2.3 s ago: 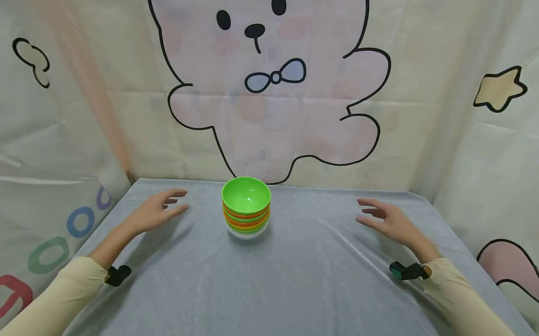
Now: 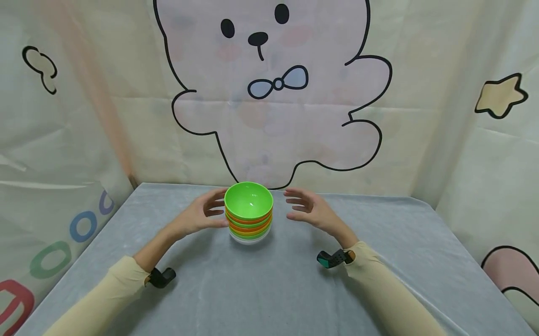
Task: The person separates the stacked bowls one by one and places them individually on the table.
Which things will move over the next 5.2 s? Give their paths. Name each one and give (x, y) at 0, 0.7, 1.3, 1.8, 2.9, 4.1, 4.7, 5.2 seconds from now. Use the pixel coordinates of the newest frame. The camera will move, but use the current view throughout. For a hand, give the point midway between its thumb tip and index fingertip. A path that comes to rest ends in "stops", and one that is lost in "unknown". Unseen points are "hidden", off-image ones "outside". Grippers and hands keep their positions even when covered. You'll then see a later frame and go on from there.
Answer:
green plastic bowl: (248, 202) (248, 202) (248, 201) (249, 200) (290, 181) (294, 192) stops
right hand: (290, 203) (266, 200) (257, 199) (258, 198) (300, 181) (305, 193) (298, 192) (300, 195)

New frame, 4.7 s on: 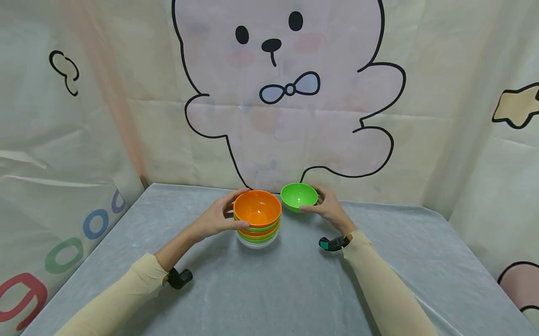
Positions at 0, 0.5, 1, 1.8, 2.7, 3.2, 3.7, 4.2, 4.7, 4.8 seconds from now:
left hand: (253, 206) (253, 207) (253, 207) (254, 207) (252, 213) stops
right hand: (307, 197) (308, 200) (324, 198) (334, 205) (316, 208) (298, 207) (287, 207) (278, 206) (266, 207) (265, 208)

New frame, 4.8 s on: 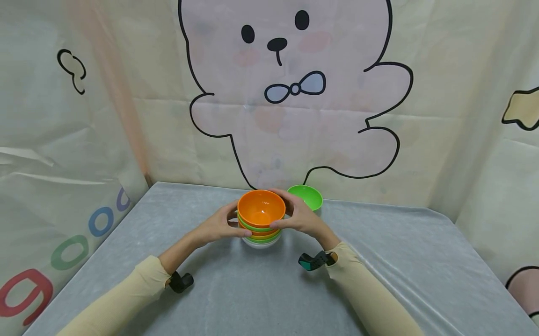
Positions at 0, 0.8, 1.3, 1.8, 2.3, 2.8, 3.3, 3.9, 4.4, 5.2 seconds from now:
orange plastic bowl: (261, 208) (262, 207) (266, 199) (281, 190) (298, 192) (312, 196) (326, 202) (341, 204) (347, 204) (346, 203)
right hand: (269, 207) (270, 206) (275, 198) (291, 189) (308, 190) (322, 195) (336, 201) (351, 205) (358, 204) (357, 203)

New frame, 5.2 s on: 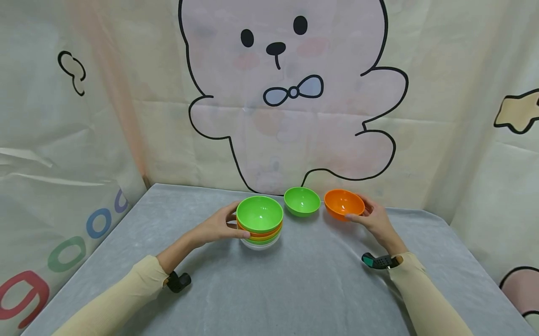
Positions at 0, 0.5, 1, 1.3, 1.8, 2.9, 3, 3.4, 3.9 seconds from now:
right hand: (354, 204) (351, 204) (350, 207) (355, 208) (370, 204) (355, 210) (353, 211) (335, 212) (311, 215)

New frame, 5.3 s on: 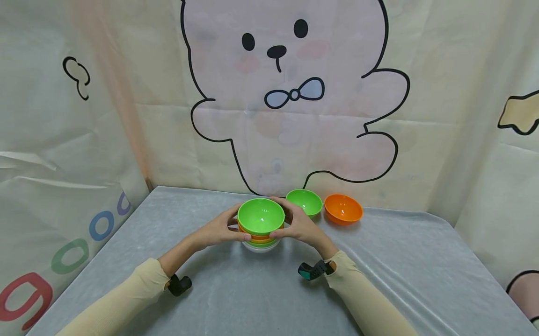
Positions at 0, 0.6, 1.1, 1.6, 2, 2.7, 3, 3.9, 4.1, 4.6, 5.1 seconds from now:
green plastic bowl: (261, 217) (261, 216) (262, 211) (270, 202) (281, 195) (304, 197) (306, 202) (325, 212) (335, 213) (353, 214) (368, 214)
right hand: (271, 216) (270, 216) (271, 210) (280, 201) (291, 196) (313, 198) (317, 203) (336, 214) (345, 215) (365, 217) (380, 216)

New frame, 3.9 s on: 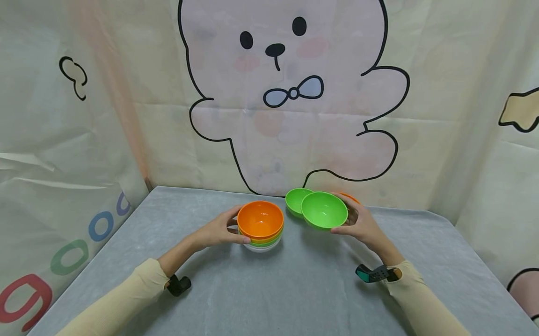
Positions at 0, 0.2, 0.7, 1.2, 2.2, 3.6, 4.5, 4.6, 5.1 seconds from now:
green plastic bowl: (324, 211) (334, 212) (353, 213) (368, 213) (390, 212) (387, 214) stops
right hand: (336, 213) (345, 214) (365, 216) (380, 215) (401, 214) (397, 215) (417, 209) (417, 208) (405, 208)

